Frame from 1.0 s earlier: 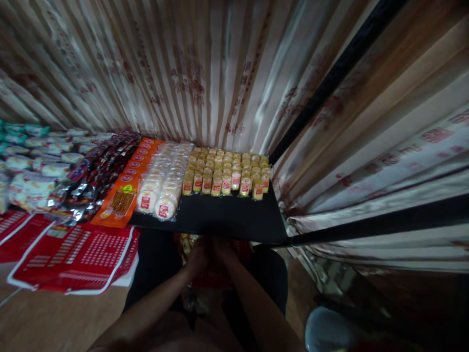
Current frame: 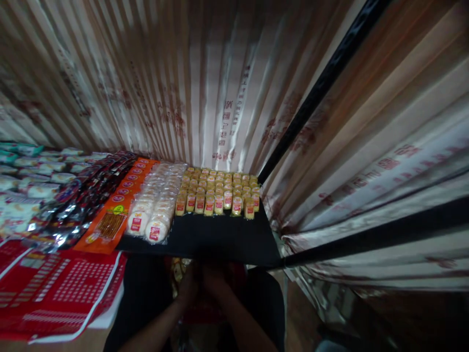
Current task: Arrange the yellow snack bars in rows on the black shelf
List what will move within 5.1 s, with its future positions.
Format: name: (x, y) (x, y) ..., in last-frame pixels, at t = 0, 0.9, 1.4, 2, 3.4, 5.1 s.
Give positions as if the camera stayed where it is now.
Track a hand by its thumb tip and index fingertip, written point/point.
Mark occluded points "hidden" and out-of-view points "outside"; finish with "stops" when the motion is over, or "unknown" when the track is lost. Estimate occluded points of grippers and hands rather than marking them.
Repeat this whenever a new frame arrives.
yellow snack bar with red label: hidden (213, 257) (226, 228) (227, 207) stops
left hand: (196, 272)/(201, 262) (207, 270)/(208, 252) (223, 244)/(224, 229) (226, 221)/(224, 207) (230, 222)/(232, 213) (204, 272)/(207, 273)

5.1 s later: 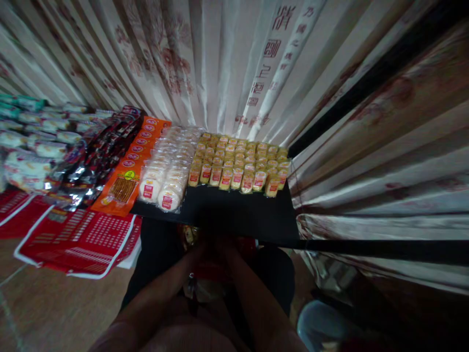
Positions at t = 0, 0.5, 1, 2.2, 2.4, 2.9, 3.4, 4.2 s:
yellow snack bar with red label: hidden hidden (206, 244) (226, 228) (229, 227) (232, 218) (235, 207) (236, 186)
left hand: (215, 240)/(218, 241) (214, 239)/(215, 239) (203, 244)/(198, 244) (218, 244)/(220, 235) (218, 244)/(229, 237) (229, 239)/(232, 231) (232, 216)/(234, 209) (232, 195)/(231, 187)

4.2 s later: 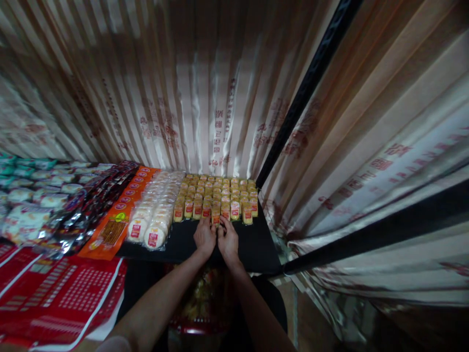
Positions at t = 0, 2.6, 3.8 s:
left hand: (212, 226)/(211, 219) (186, 286)/(193, 275) (198, 263)/(199, 258)
right hand: (221, 228)/(218, 218) (194, 278)/(188, 276) (204, 292)/(205, 266)

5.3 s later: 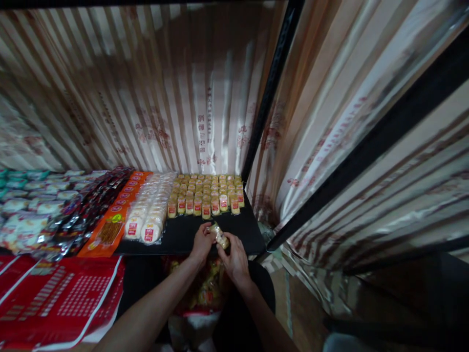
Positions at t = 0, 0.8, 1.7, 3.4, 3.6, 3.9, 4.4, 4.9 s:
yellow snack bar with red label: (220, 236) (228, 228) (238, 218) (247, 203) (246, 206) (243, 211) (246, 211) (248, 202)
left hand: (217, 233)/(213, 224) (225, 229)/(222, 218) (231, 222)/(233, 216) (232, 222)/(239, 211) (238, 216)/(238, 203) (239, 214)/(236, 204) (240, 214)/(241, 208) (230, 227)/(237, 215)
right hand: (222, 245)/(223, 235) (230, 235)/(231, 226) (238, 225)/(242, 217) (252, 209)/(251, 205) (253, 212)/(248, 209) (251, 214)/(245, 212) (244, 218)/(248, 212) (245, 207)/(251, 203)

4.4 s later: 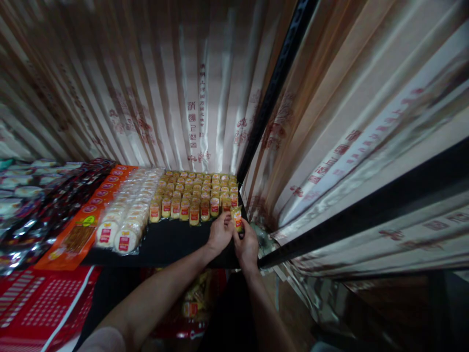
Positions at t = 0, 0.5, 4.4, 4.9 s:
yellow snack bar with red label: (237, 220) (241, 209) (231, 210) (231, 210)
left hand: (231, 222)/(233, 215) (219, 235)/(228, 222) (169, 294)/(173, 284) (152, 293)/(157, 272)
right hand: (235, 227)/(240, 219) (237, 214)/(245, 208) (178, 282)/(177, 281) (170, 275)/(172, 283)

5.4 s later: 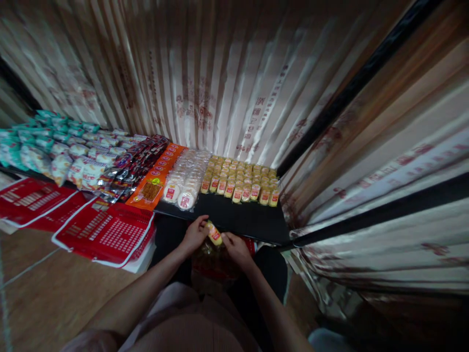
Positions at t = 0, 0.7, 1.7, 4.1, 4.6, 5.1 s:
yellow snack bar with red label: (213, 233) (216, 209) (214, 191) stops
left hand: (209, 229)/(209, 217) (210, 213)/(213, 206) (211, 198)/(212, 192) unknown
right hand: (223, 234)/(220, 239) (214, 214)/(218, 206) (214, 200)/(218, 191) unknown

